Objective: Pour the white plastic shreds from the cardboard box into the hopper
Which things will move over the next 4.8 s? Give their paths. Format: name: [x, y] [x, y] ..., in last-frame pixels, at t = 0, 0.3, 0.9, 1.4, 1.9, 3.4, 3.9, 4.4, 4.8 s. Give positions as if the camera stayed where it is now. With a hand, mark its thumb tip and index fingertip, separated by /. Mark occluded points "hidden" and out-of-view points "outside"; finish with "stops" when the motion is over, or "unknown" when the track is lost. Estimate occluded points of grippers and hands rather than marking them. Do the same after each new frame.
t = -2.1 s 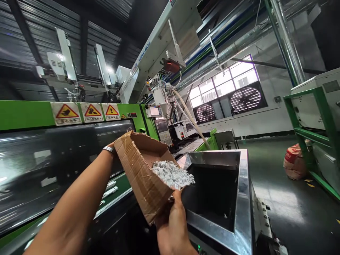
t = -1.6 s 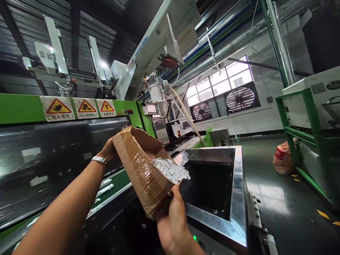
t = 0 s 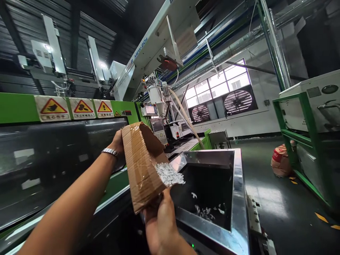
brown cardboard box: [147, 165] [146, 166] [144, 169] [142, 170] [138, 173] [132, 172] [135, 171] [137, 169] [138, 169]
right hand: [166, 179]/[158, 182] [164, 184]/[156, 182] [167, 186]/[159, 183] [169, 185]/[161, 185] [166, 186]/[160, 186] [163, 188]/[160, 182] [162, 187]/[159, 184] [160, 184]/[159, 185] [160, 187]/[160, 188]

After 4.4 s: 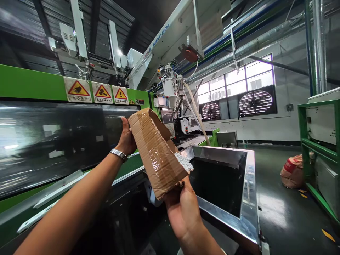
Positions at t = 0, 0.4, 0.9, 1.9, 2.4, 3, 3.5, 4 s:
brown cardboard box: [157, 152] [158, 153] [159, 152] [160, 151] [166, 148] [170, 149] [172, 149] [168, 155]
left hand: [123, 118]/[146, 121] [132, 119]/[146, 120] [134, 119]/[145, 121] [137, 117]/[146, 118] [151, 112]/[159, 114] [157, 111]/[162, 114] [161, 113]/[165, 114] unknown

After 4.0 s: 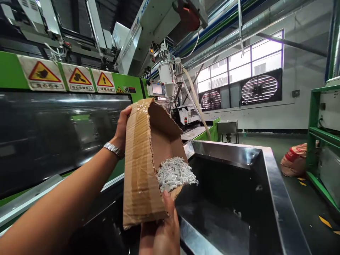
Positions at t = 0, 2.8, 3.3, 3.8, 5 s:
brown cardboard box: [154, 163] [157, 162] [159, 161] [160, 161] [162, 163]
right hand: [167, 191]/[166, 184] [175, 195]/[175, 181] [173, 193]/[175, 180] [174, 196]/[176, 181] [177, 200]/[176, 184]

